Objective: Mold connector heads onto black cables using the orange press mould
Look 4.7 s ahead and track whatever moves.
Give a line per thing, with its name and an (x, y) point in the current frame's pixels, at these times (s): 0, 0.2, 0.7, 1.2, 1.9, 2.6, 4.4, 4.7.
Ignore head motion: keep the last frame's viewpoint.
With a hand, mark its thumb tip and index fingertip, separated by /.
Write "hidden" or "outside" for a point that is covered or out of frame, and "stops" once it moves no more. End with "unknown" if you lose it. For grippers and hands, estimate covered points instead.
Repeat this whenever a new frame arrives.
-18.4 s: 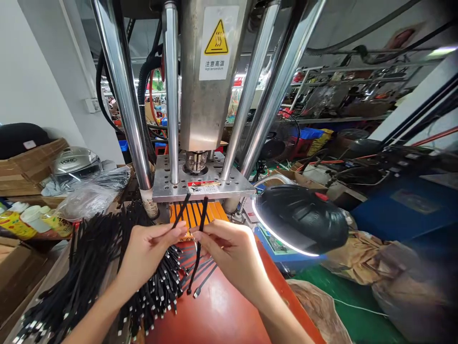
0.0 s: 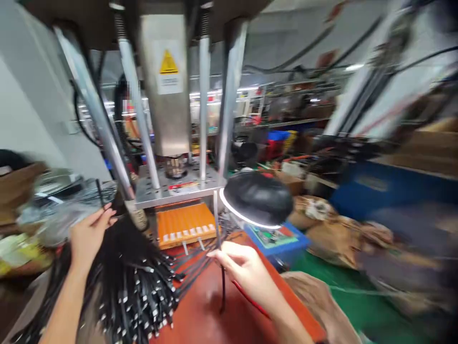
short black flat cable: hidden (108, 205) (163, 229) (170, 232) (164, 233) (160, 223) stops
short black flat cable: (222, 268) (185, 240) (191, 240) (174, 257) (168, 231) (167, 222) stops
short black flat cable: hidden hidden hidden hidden hidden hidden (196, 256) (207, 258)
right hand: (212, 249)/(211, 264) (182, 250)/(184, 263) (184, 246)/(185, 260) (175, 247)/(172, 258) (159, 216)/(169, 227) (169, 247)/(165, 238) (217, 235)/(220, 240) (225, 227)/(220, 235)

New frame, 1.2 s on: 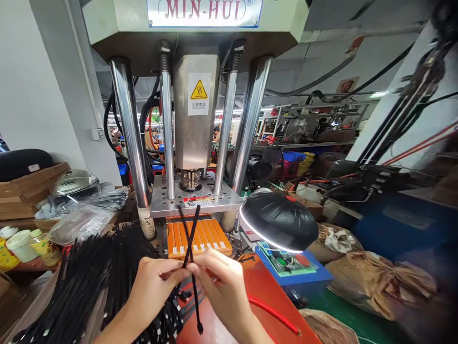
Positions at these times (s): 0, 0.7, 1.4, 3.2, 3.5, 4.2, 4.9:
short black flat cable: (188, 243) (178, 243) (175, 233) stops
short black flat cable: (193, 269) (182, 241) (181, 233) stops
short black flat cable: hidden hidden hidden (207, 273) (220, 277) (212, 265) (205, 251)
left hand: (190, 267)/(191, 274) (183, 264)/(184, 274) (180, 272)/(182, 250) unknown
right hand: (195, 259)/(191, 270) (174, 225)/(183, 238) (182, 259)/(178, 248) (231, 254)/(234, 260) (241, 246)/(235, 254) (206, 260)/(200, 265) (203, 248)/(203, 267)

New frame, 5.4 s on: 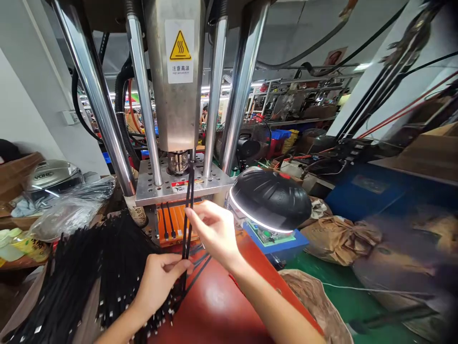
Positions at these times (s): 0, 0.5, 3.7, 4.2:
short black flat cable: (185, 231) (180, 236) (185, 215) (185, 215)
short black flat cable: (190, 231) (184, 236) (190, 214) (190, 214)
short black flat cable: hidden hidden (217, 256) (223, 263)
left hand: (190, 259)/(191, 271) (185, 248)/(189, 245) unknown
right hand: (187, 212)/(188, 226) (178, 210)/(181, 217) (239, 216)/(227, 223) (233, 233)/(223, 231)

